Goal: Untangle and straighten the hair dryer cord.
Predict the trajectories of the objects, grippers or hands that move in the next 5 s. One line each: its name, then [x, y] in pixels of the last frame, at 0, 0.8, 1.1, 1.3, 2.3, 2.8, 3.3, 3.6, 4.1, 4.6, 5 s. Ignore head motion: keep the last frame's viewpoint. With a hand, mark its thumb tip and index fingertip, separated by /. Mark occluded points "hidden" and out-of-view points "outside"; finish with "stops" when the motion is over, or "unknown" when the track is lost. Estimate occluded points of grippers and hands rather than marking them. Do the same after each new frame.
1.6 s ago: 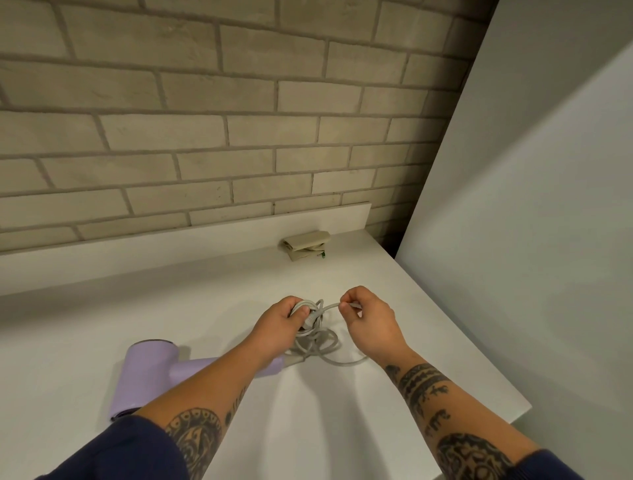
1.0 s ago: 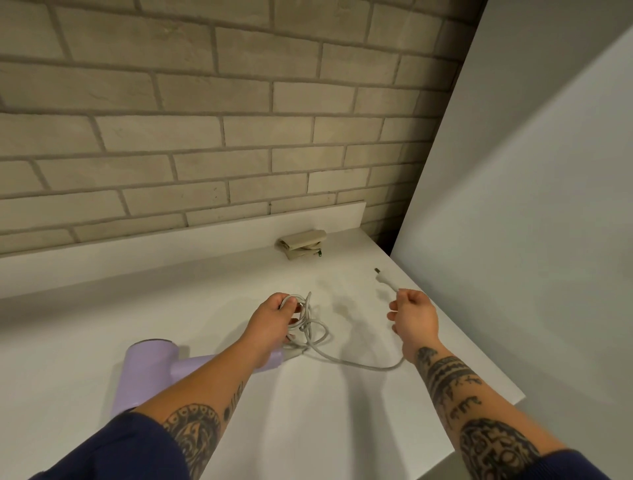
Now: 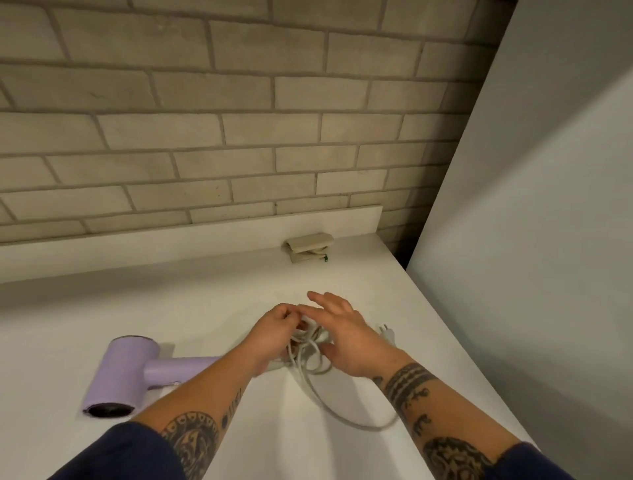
grey hair dryer power cord: [310, 348] [317, 344] [318, 340] [315, 341] [298, 337] [311, 331] [308, 338] [316, 354] [314, 346] [315, 340] [316, 340]
left hand: [297, 311]/[305, 317] [330, 361]/[318, 329] [311, 337]/[314, 340] [309, 333]/[315, 342] [284, 340]/[292, 336] [298, 330]/[304, 330] [298, 325]/[305, 333] [298, 334]/[305, 340] [296, 339]/[298, 337] [294, 335]/[297, 335] [297, 342]/[299, 338]
right hand: [323, 343]/[299, 304] [320, 329]/[337, 340] [323, 322]/[328, 319] [319, 323]/[317, 317] [325, 338]/[310, 329] [335, 337]/[317, 333] [313, 316]/[312, 328] [320, 300]/[308, 311] [310, 321]/[310, 330] [313, 306]/[313, 314] [323, 296]/[320, 305]

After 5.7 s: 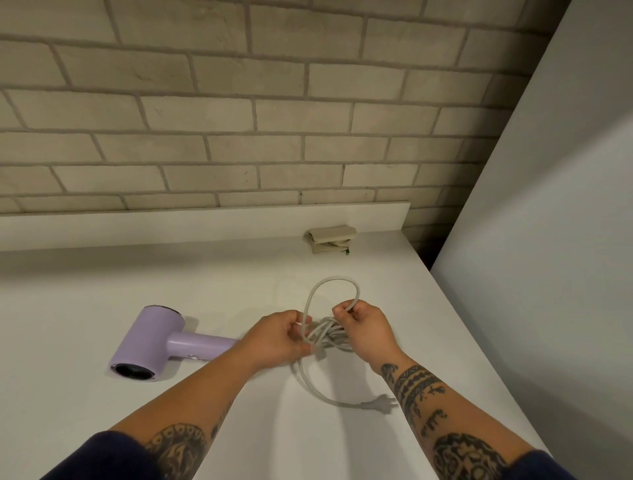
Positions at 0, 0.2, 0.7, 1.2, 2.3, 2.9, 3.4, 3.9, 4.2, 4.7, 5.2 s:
grey hair dryer power cord: [326, 334] [326, 334] [328, 333] [332, 331] [342, 334] [340, 334] [332, 334] [337, 338] [331, 339] [329, 344] [329, 345]
left hand: [315, 350]/[312, 332] [299, 355]/[294, 356] [294, 324]/[296, 333] [279, 302]/[273, 307] [307, 308]/[311, 329] [332, 334]/[329, 337] [325, 328]/[311, 320] [322, 330]/[306, 325] [324, 335]/[307, 332] [317, 339]/[313, 354] [314, 338]/[314, 349]
right hand: [336, 307]/[333, 314] [337, 307]/[335, 312] [343, 306]/[342, 317] [346, 306]/[346, 319] [357, 312]/[350, 315] [356, 369]/[345, 358] [340, 347]/[343, 346] [356, 371]/[362, 370] [337, 356]/[341, 355] [339, 372]/[336, 371] [326, 357]/[344, 368]

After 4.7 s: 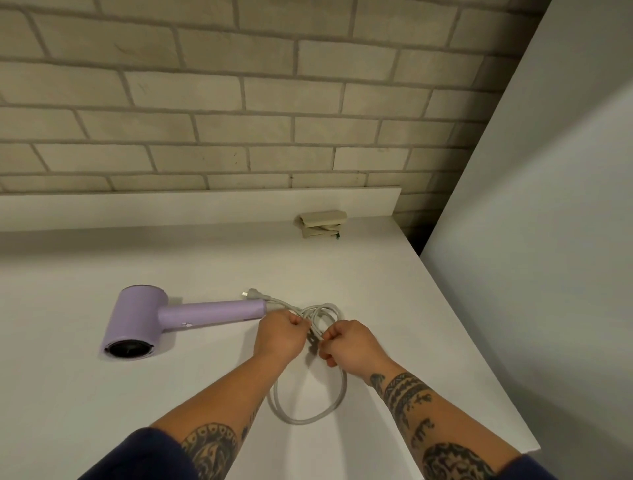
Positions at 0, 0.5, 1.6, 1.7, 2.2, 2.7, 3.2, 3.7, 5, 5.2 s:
grey hair dryer power cord: [316, 324] [316, 324] [319, 324] [319, 322] [315, 324] [321, 320] [324, 322] [331, 322] [309, 294] [307, 293]
left hand: [304, 319]/[301, 333] [301, 318]/[301, 327] [302, 307]/[299, 317] [301, 303]/[299, 312] [297, 303]/[295, 313] [309, 298]/[300, 312] [318, 320]/[318, 303] [333, 339]/[333, 303] [308, 279]/[314, 280] [319, 289]/[310, 283]
right hand: [325, 350]/[323, 349] [313, 336]/[330, 346] [329, 329]/[338, 342] [332, 331]/[345, 342] [321, 325]/[332, 326] [377, 301]/[376, 301] [416, 349]/[422, 341] [309, 372]/[321, 357] [323, 273]/[310, 273] [312, 272]/[301, 273]

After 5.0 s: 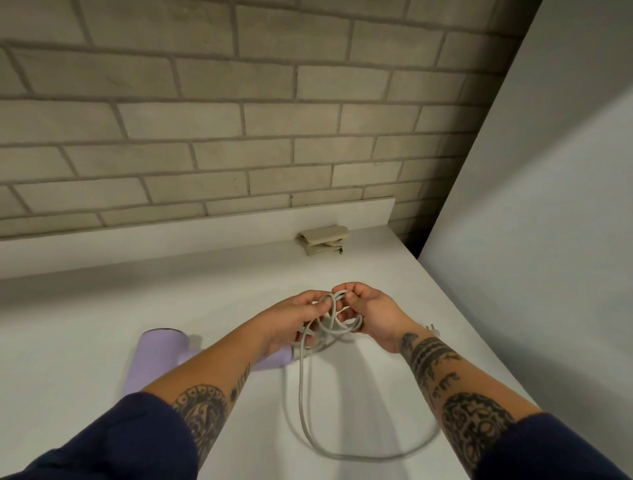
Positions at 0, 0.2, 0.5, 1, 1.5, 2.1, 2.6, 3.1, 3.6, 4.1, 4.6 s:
grey hair dryer power cord: [334, 319] [333, 318] [333, 318] [336, 326] [343, 338] [342, 331] [333, 334] [331, 342] [337, 340] [334, 345] [332, 349]
left hand: [334, 304]/[336, 303] [347, 314]/[332, 307] [344, 329]/[332, 293] [347, 325]/[337, 308] [353, 336]/[344, 299] [343, 323]/[341, 310] [311, 307]/[319, 317] [317, 312]/[324, 323] [310, 312]/[318, 322] [304, 304]/[313, 314] [308, 305]/[318, 315]
right hand: [345, 295]/[332, 296] [335, 296]/[324, 298] [337, 305]/[337, 308] [335, 311]/[335, 312] [344, 322]/[341, 327] [347, 312]/[344, 318] [351, 315]/[347, 316] [345, 301]/[336, 301] [383, 303]/[384, 301] [401, 341]/[397, 350] [359, 316]/[357, 317]

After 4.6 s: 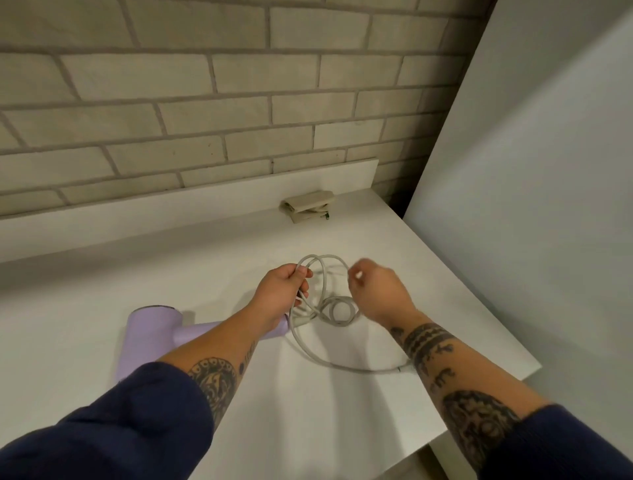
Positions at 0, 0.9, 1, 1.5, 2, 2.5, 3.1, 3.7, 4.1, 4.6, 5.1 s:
grey hair dryer power cord: [329, 310] [328, 326] [325, 325] [318, 329] [316, 330] [309, 326] [306, 328] [301, 336] [307, 336] [325, 340] [328, 348]
left hand: [301, 270]/[312, 278] [301, 276]/[312, 284] [304, 277]/[314, 286] [308, 278]/[315, 292] [310, 280]/[318, 293] [307, 280]/[314, 296] [308, 284]/[312, 295] [312, 284]/[315, 279] [286, 302]/[286, 315] [323, 345]/[306, 358] [315, 352]/[309, 355]
right hand: [354, 275]/[351, 277] [367, 271]/[366, 274] [348, 266]/[348, 248] [352, 255]/[348, 261] [319, 274]/[313, 275] [335, 270]/[330, 256] [365, 266]/[359, 272] [410, 284]/[406, 273] [341, 242]/[332, 245] [332, 310]/[324, 311] [335, 309]/[327, 308]

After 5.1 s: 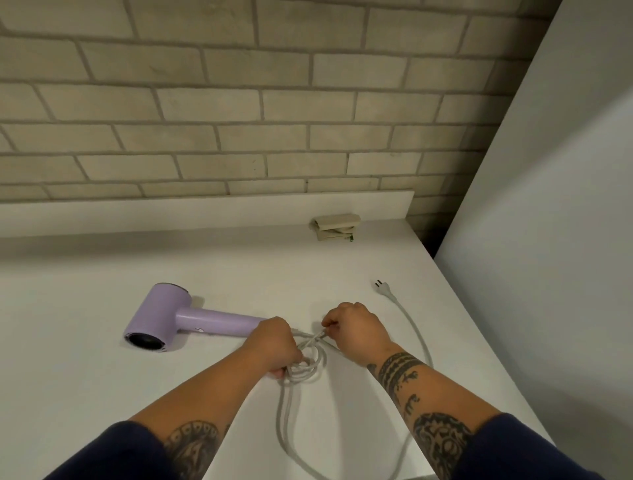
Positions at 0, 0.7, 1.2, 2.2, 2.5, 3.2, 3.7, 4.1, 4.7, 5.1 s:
grey hair dryer power cord: [310, 357] [323, 282] [325, 268] [320, 271] [328, 269] [331, 270] [333, 276] [337, 278] [331, 275] [325, 277]
left hand: [297, 359]/[288, 359] [312, 271]/[313, 278] [329, 249]/[329, 254] [321, 252]/[326, 252] [328, 251]/[331, 253] [338, 245]/[341, 246] [341, 243]/[343, 242] [344, 248]/[344, 249] [332, 241]/[339, 249] [329, 226]/[337, 236]
right hand: [327, 323]/[322, 321] [329, 279]/[325, 274] [338, 257]/[343, 259] [348, 259]/[350, 267] [359, 260]/[356, 269] [345, 250]/[350, 249] [359, 248]/[355, 254] [350, 247]/[347, 263] [371, 223]/[371, 245] [358, 251]/[368, 227]

